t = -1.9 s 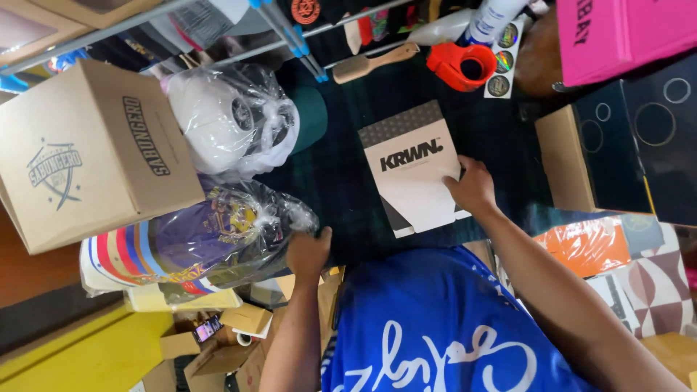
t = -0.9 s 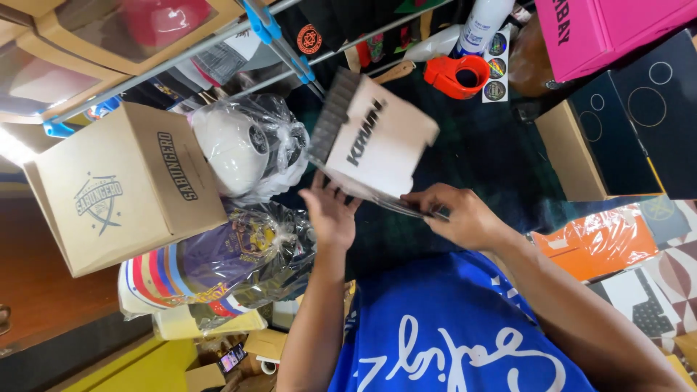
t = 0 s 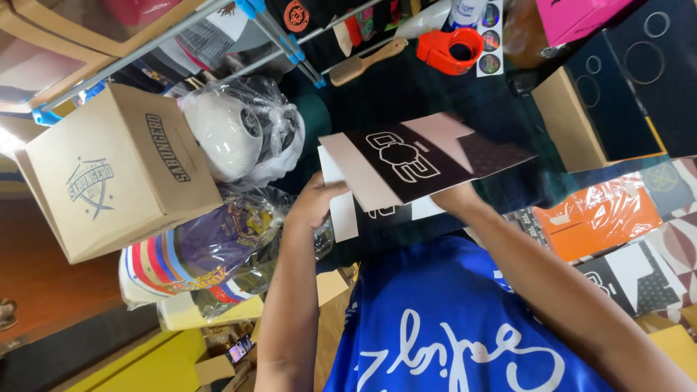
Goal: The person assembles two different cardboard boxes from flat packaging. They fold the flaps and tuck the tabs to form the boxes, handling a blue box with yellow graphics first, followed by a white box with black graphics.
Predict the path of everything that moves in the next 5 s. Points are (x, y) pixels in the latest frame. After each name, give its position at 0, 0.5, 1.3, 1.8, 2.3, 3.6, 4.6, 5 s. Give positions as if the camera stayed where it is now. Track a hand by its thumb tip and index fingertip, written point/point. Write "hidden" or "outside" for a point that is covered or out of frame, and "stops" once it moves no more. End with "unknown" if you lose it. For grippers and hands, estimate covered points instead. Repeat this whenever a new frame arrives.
white cardboard box with black KRWN graphics: (414, 169) (396, 119) (409, 131) (416, 141) (427, 177) (406, 154) (412, 155) (409, 165)
left hand: (354, 187)/(353, 168) (336, 182)/(332, 169) (328, 194)/(334, 173) (319, 198)/(322, 187) (330, 195)/(345, 186) (319, 208)/(347, 166) (377, 164)/(380, 150) (395, 206)/(404, 172)
right hand: (419, 175)/(415, 160) (467, 99)/(472, 78) (483, 169)/(462, 165) (498, 154)/(500, 126) (521, 154)/(511, 136) (486, 176)/(486, 169) (501, 146)/(522, 131) (502, 156)/(520, 140)

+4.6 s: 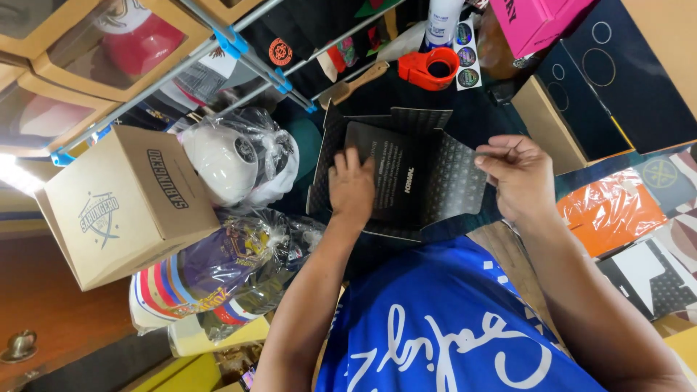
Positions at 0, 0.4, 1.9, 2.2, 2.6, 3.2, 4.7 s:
white cardboard box with black KRWN graphics: (394, 172) (393, 182) (383, 162) (344, 167) (386, 185) (375, 159) (393, 127)
left hand: (364, 182)/(366, 170) (386, 222)/(392, 189) (332, 214)/(333, 206) (261, 172)/(273, 152) (312, 176)/(310, 182) (379, 219)/(356, 159) (358, 171)/(348, 144)
right hand: (474, 158)/(492, 143) (476, 167)/(490, 151) (446, 149)/(429, 143) (418, 146)/(423, 111) (433, 158)/(439, 129) (421, 123)/(423, 107) (439, 185)/(424, 133)

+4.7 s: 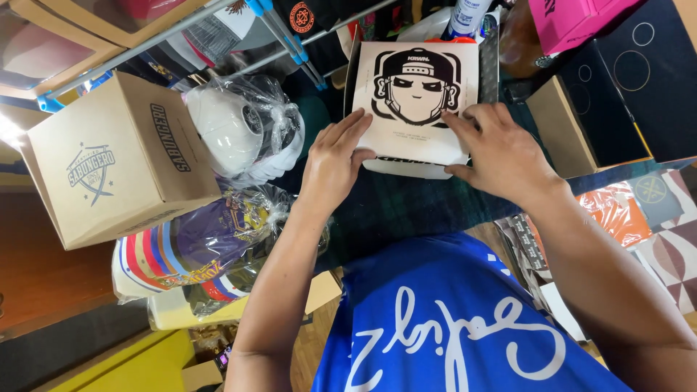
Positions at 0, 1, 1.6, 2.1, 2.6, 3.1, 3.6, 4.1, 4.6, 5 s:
white cardboard box with black KRWN graphics: (417, 106) (420, 104) (423, 119) (392, 122) (403, 146) (418, 154) (399, 150) (375, 141) (397, 163) (401, 165)
left hand: (376, 148)/(369, 117) (374, 167)/(326, 121) (393, 194)/(369, 197) (378, 204)/(361, 205) (314, 134)/(328, 158) (317, 173)/(336, 191) (407, 193)/(369, 147) (305, 138)/(310, 140) (327, 156)/(316, 153) (373, 234)/(357, 197)
right hand: (453, 172)/(446, 116) (469, 138)/(474, 103) (554, 29)/(533, 64) (513, 79)/(531, 23) (505, 151)/(498, 100) (470, 140)/(473, 120) (404, 158)/(398, 128) (479, 128)/(463, 128) (459, 200)/(459, 165) (454, 203)/(459, 186)

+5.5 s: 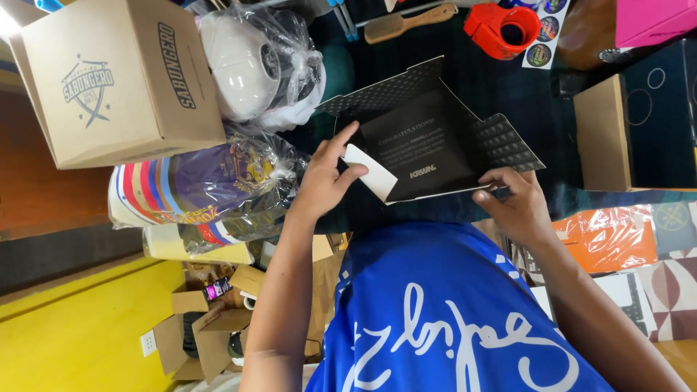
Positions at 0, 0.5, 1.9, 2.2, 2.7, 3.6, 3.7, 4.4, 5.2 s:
white cardboard box with black KRWN graphics: (423, 139) (423, 134) (422, 142) (422, 139) (412, 140) (430, 155) (434, 158) (420, 158) (404, 158)
left hand: (372, 174)/(357, 126) (403, 177)/(390, 151) (422, 191)/(397, 146) (424, 196)/(405, 146) (418, 225)/(440, 201) (388, 149)/(406, 107) (392, 153)/(398, 113) (394, 162)/(425, 126) (398, 172)/(407, 129)
right hand: (474, 193)/(481, 178) (460, 189)/(472, 169) (452, 178)/(483, 158) (497, 173)/(521, 170) (471, 167)/(475, 133) (493, 141)/(472, 117) (502, 141)/(474, 119) (494, 139)/(462, 128) (417, 166)/(423, 129)

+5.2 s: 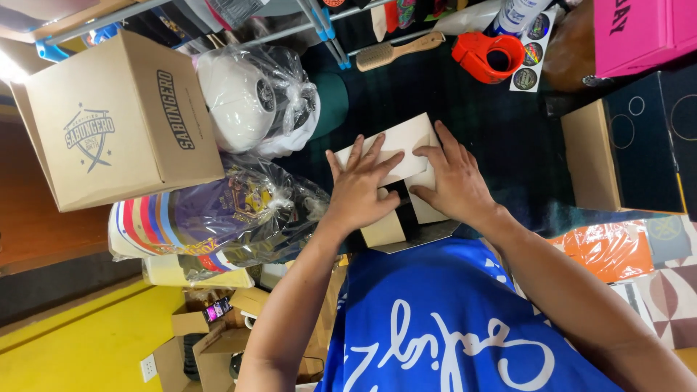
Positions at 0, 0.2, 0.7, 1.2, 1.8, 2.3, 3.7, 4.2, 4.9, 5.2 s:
left hand: (395, 198)/(403, 155) (403, 201)/(357, 154) (347, 226)/(317, 187) (393, 213)/(352, 191) (414, 227)/(384, 193) (388, 211)/(374, 187) (390, 200)/(349, 141) (383, 191)/(351, 150) (384, 192)/(352, 150) (387, 195)/(353, 153)
right hand: (414, 190)/(418, 155) (413, 180)/(425, 152) (400, 170)/(379, 151) (402, 178)/(383, 163) (400, 180)/(383, 168) (407, 189)/(409, 131) (430, 159)/(434, 137) (437, 189)/(440, 177) (449, 275)/(420, 221) (427, 214)/(433, 205)

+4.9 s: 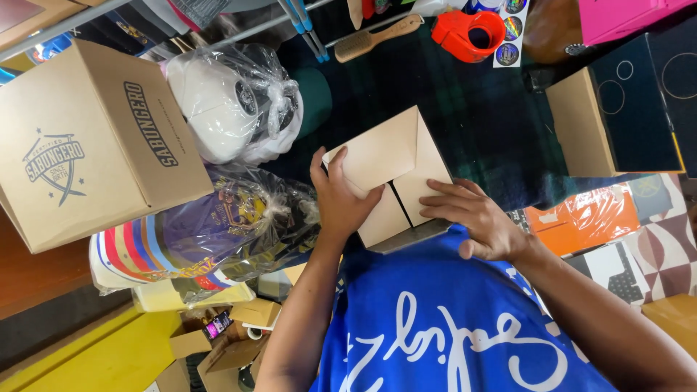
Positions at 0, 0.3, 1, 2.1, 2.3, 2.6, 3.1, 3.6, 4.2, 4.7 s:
white cardboard box with black KRWN graphics: (390, 180) (391, 177) (389, 180) (388, 179) (382, 180) (378, 176) (406, 161) (403, 161) (388, 135) (386, 127)
left hand: (380, 187)/(343, 149) (385, 190)/(344, 151) (370, 194)/(345, 154) (391, 217)/(332, 164) (390, 223)/(326, 180) (391, 224)/(310, 189) (357, 214)/(353, 201) (396, 223)/(386, 198) (319, 95)/(295, 107) (339, 133)/(323, 97)
right hand: (461, 265)/(422, 213) (427, 205)/(432, 194) (417, 185)/(432, 198) (412, 202)/(442, 145) (408, 200)/(434, 155) (416, 201)/(430, 151) (491, 150)/(454, 144) (464, 161)/(470, 133) (471, 181)/(455, 137) (458, 158)/(451, 135)

